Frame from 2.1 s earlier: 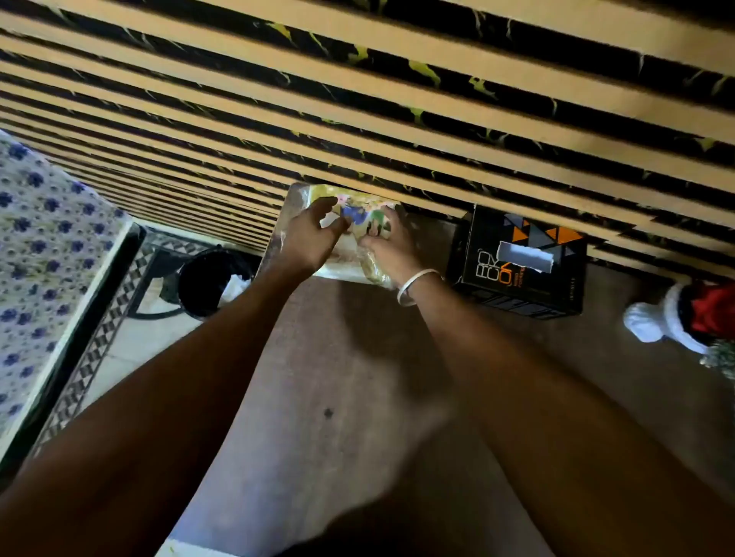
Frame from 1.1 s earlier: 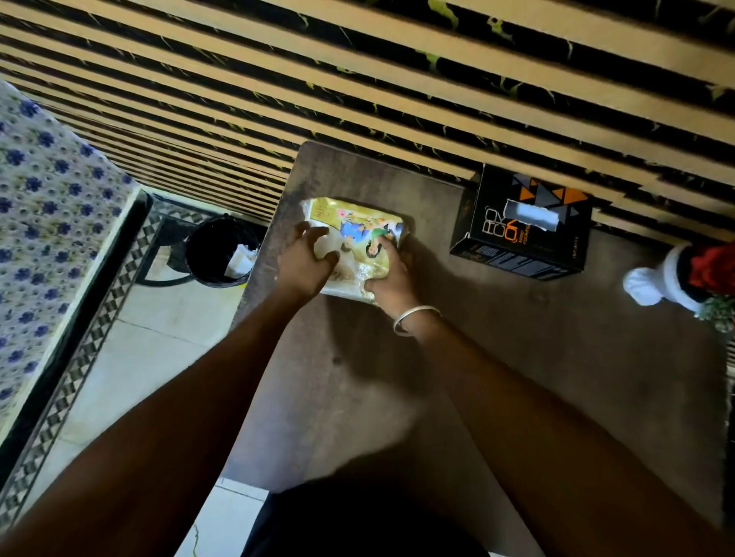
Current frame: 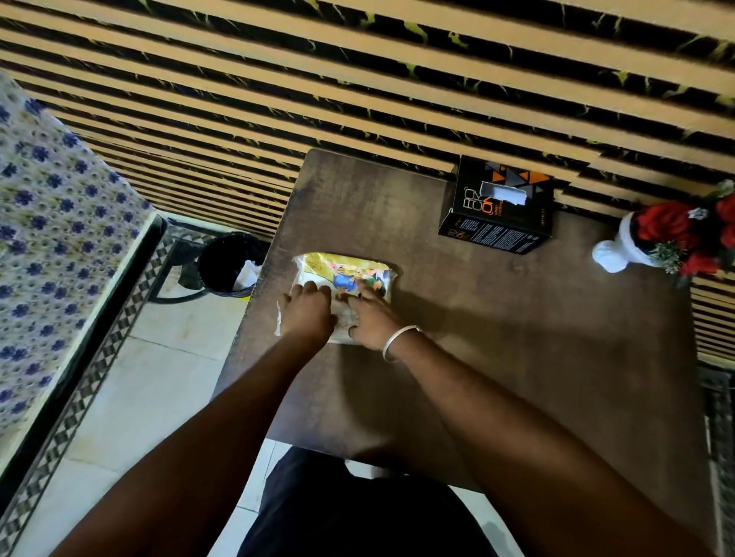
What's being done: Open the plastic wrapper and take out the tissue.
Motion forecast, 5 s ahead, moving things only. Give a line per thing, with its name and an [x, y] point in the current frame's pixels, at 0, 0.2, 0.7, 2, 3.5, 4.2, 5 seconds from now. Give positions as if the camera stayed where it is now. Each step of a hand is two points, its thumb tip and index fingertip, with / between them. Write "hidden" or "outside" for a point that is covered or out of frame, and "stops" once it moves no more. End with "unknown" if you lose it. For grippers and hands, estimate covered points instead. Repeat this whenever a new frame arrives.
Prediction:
clear and yellow plastic wrapper: [338, 295] [341, 301] [342, 311] [344, 312] [342, 319] [331, 320] [328, 317]
stack of white tissues with orange border: [336, 302] [337, 307] [340, 315] [343, 318] [334, 319] [326, 316] [324, 312]
left hand: [332, 316]/[323, 301] [323, 318]/[315, 298] [329, 322]/[336, 317] [333, 330]/[338, 329] [317, 359]/[322, 352] [311, 360]/[323, 357] [318, 362]/[317, 362]
right hand: [353, 329]/[343, 293] [356, 331]/[342, 299] [356, 331]/[346, 304] [361, 314]/[356, 297] [344, 343]/[344, 340] [333, 335]/[331, 333] [318, 359]/[316, 352]

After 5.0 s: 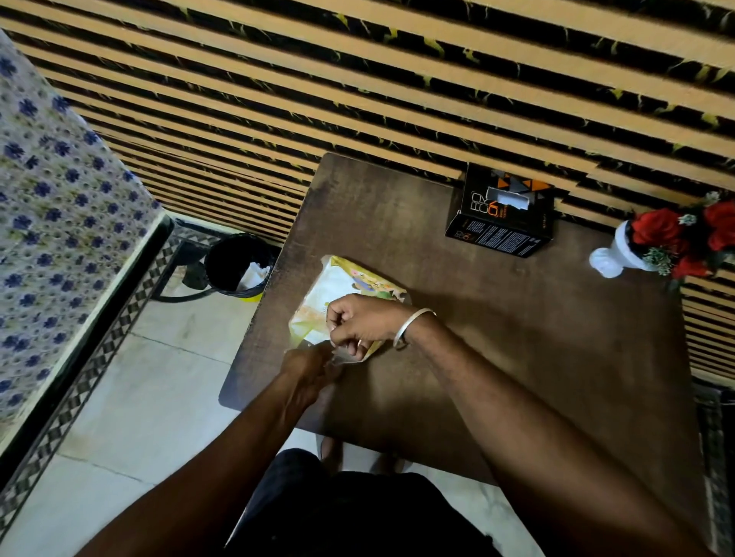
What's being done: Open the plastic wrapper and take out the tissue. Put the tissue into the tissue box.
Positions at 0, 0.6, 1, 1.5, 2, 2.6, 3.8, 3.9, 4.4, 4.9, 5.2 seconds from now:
clear and yellow plastic wrapper: [346, 302] [365, 319] [372, 320] [392, 279] [408, 270] [408, 288] [373, 205] [372, 191] [380, 188] [384, 193] [384, 193]
stack of white tissues with orange border: [340, 299] [369, 315] [374, 315] [404, 273] [422, 266] [415, 284] [272, 258] [285, 247] [327, 248] [351, 296] [354, 294]
left hand: [331, 348]/[331, 347] [329, 330]/[339, 332] [363, 335]/[356, 322] [380, 306]/[376, 297] [403, 294]/[408, 265] [417, 298]/[421, 285] [256, 269]/[255, 252] [269, 258]/[270, 242] [314, 255]/[312, 237] [342, 297]/[345, 282] [338, 300]/[336, 288]
right hand: [335, 340]/[334, 332] [384, 279]/[410, 269] [387, 304]/[402, 301] [432, 271]/[423, 251] [454, 257]/[442, 238] [441, 271]/[435, 254] [399, 201]/[402, 197] [397, 189]/[404, 183] [409, 183]/[451, 167] [362, 300]/[362, 297] [360, 306]/[381, 289]

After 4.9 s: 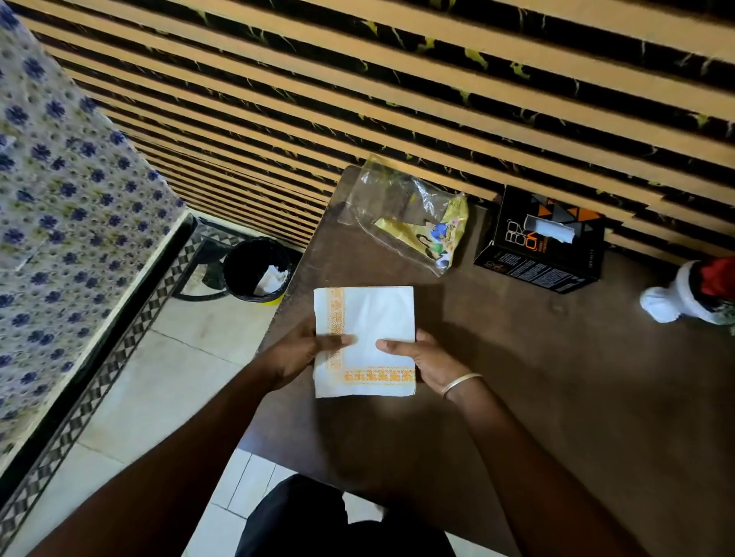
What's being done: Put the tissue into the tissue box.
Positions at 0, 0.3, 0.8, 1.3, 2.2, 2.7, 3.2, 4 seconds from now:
stack of white tissues with orange border: [364, 341] [368, 337] [376, 341] [371, 351] [367, 354] stops
black and orange tissue box: [543, 240] [543, 240] [543, 240] [543, 240] [543, 240] [543, 240] [543, 240] [555, 310]
left hand: [354, 341]/[359, 322] [350, 342]/[349, 327] [356, 368]/[341, 342] [356, 345]/[339, 338] [343, 348]/[319, 331] [356, 319]/[325, 294] [514, 262]/[480, 238] [526, 357]/[503, 308]
right hand: [377, 344]/[377, 336] [374, 349]/[399, 326] [383, 353]/[393, 380] [385, 353]/[419, 347] [392, 360]/[415, 339] [491, 282]/[521, 237] [553, 269]/[617, 277] [562, 378]/[617, 363]

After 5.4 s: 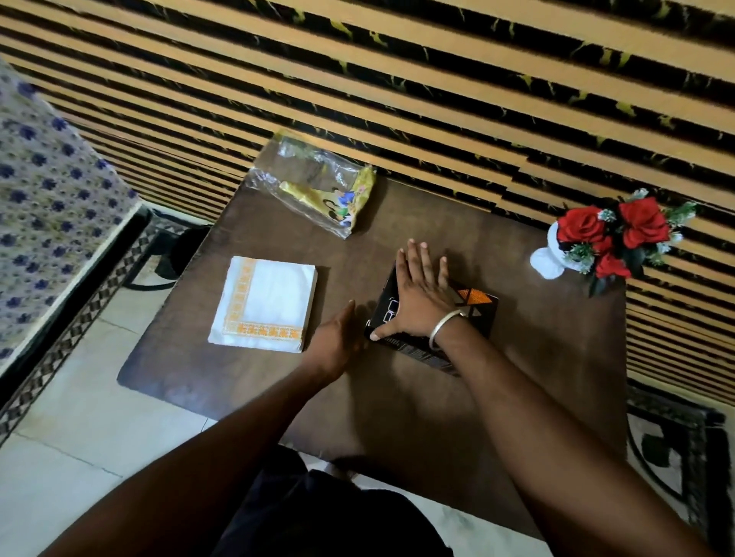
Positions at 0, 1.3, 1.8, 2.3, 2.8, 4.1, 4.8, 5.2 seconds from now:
black and orange tissue box: [434, 323] [442, 321] stops
left hand: [362, 339]/[351, 299] [366, 317]/[365, 310] [372, 329]/[360, 341] [394, 349]/[366, 329] [364, 348]/[354, 303] [261, 295]/[252, 295] [253, 307]/[261, 305] [253, 310]/[262, 303]
right hand: [371, 336]/[403, 246] [383, 313]/[395, 290] [385, 301]/[402, 255] [380, 311]/[412, 261] [390, 351]/[396, 262] [390, 349]/[393, 266] stops

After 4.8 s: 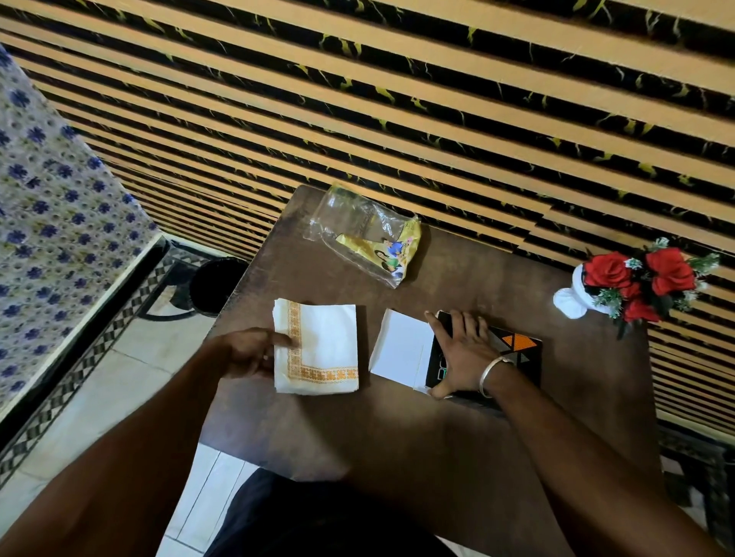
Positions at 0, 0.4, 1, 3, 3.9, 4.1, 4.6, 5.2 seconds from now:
stack of white tissues with orange border: [316, 347] [316, 347] [320, 345] [349, 311] [394, 341] [398, 348] [409, 349] [425, 352]
left hand: [296, 349]/[301, 346] [296, 352]/[301, 344] [307, 344]/[310, 331] [322, 311]/[309, 320] [361, 340]/[377, 344] [364, 348]/[378, 343] [394, 346]/[403, 344] [425, 365]/[417, 342]
right hand: [429, 395]/[428, 311] [429, 394]/[428, 311] [428, 394]/[427, 311] [429, 393]/[433, 309] [434, 391]/[447, 307] [433, 393]/[448, 308] [426, 395]/[434, 306] [424, 404]/[434, 314]

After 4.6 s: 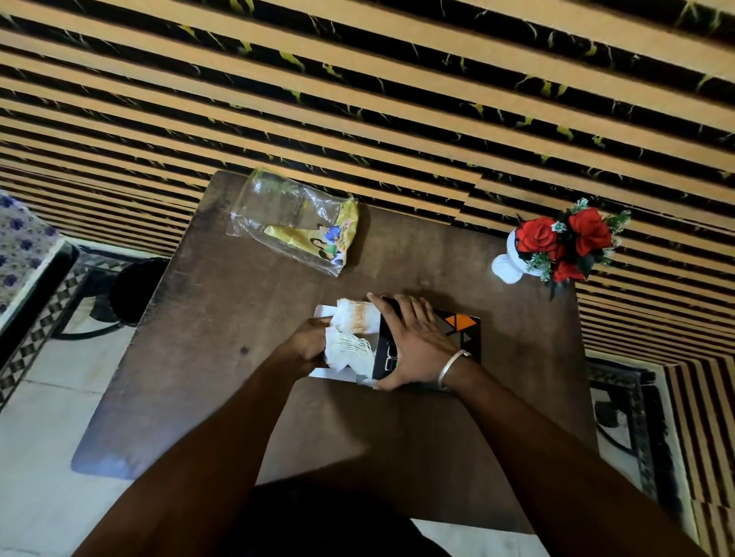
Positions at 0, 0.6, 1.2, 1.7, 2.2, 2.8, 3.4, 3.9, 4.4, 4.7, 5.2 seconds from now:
stack of white tissues with orange border: [354, 340] [371, 339] [367, 345] hidden hidden hidden hidden hidden hidden hidden hidden
left hand: [339, 338]/[348, 335] [373, 353]/[364, 329] [373, 351]/[362, 340] [375, 373]/[365, 357] [369, 356]/[364, 343] [367, 370]/[375, 348] [351, 378]/[355, 376] [374, 368]/[386, 339] [329, 384]/[353, 343] [323, 344]/[320, 322] [315, 342]/[313, 336]
right hand: [374, 387]/[373, 293] [373, 395]/[375, 301] [371, 395]/[375, 299] [370, 393]/[375, 299] [371, 394]/[376, 300] [372, 394]/[376, 299] [372, 395]/[375, 303] [374, 398]/[376, 303] [373, 397]/[373, 301] [356, 388]/[357, 302] [359, 385]/[354, 320]

